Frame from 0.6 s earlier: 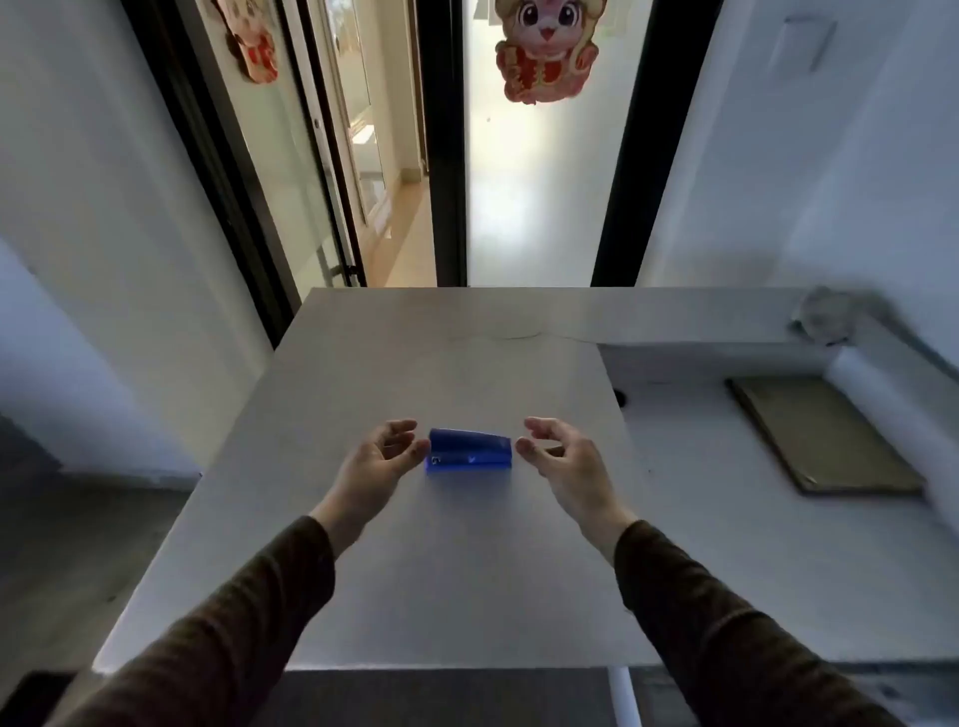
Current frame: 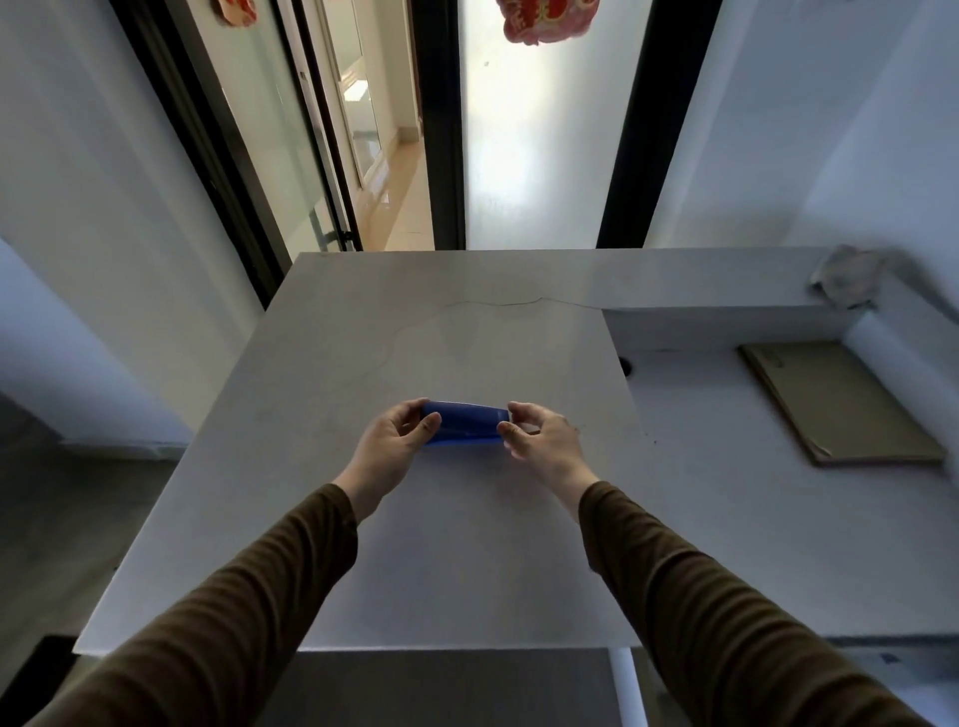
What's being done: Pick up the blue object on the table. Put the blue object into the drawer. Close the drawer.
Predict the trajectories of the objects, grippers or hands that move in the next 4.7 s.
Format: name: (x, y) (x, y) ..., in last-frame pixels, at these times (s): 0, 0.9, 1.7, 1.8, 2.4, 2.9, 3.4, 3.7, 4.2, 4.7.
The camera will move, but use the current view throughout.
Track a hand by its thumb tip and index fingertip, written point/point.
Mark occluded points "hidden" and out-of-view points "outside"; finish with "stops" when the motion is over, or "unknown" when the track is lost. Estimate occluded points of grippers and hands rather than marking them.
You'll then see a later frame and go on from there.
blue stapler: (466, 421) (465, 482) outside outside outside outside outside outside outside hidden
white wooden drawer: (450, 691) (450, 691) (450, 691) (450, 691) (450, 691) (450, 691) (450, 691) (450, 691) outside (411, 707)
left hand: (435, 418)/(431, 404) (421, 475)/(427, 452) outside/(415, 709) outside/(421, 713) (428, 719)/(429, 686) outside/(433, 694) outside/(421, 676) outside outside outside/(401, 606)
right hand: (499, 425)/(514, 404) (514, 481)/(518, 457) outside/(528, 715) outside/(524, 717) (516, 719)/(514, 688) (517, 719)/(511, 689) outside/(525, 689) outside outside outside/(503, 592)

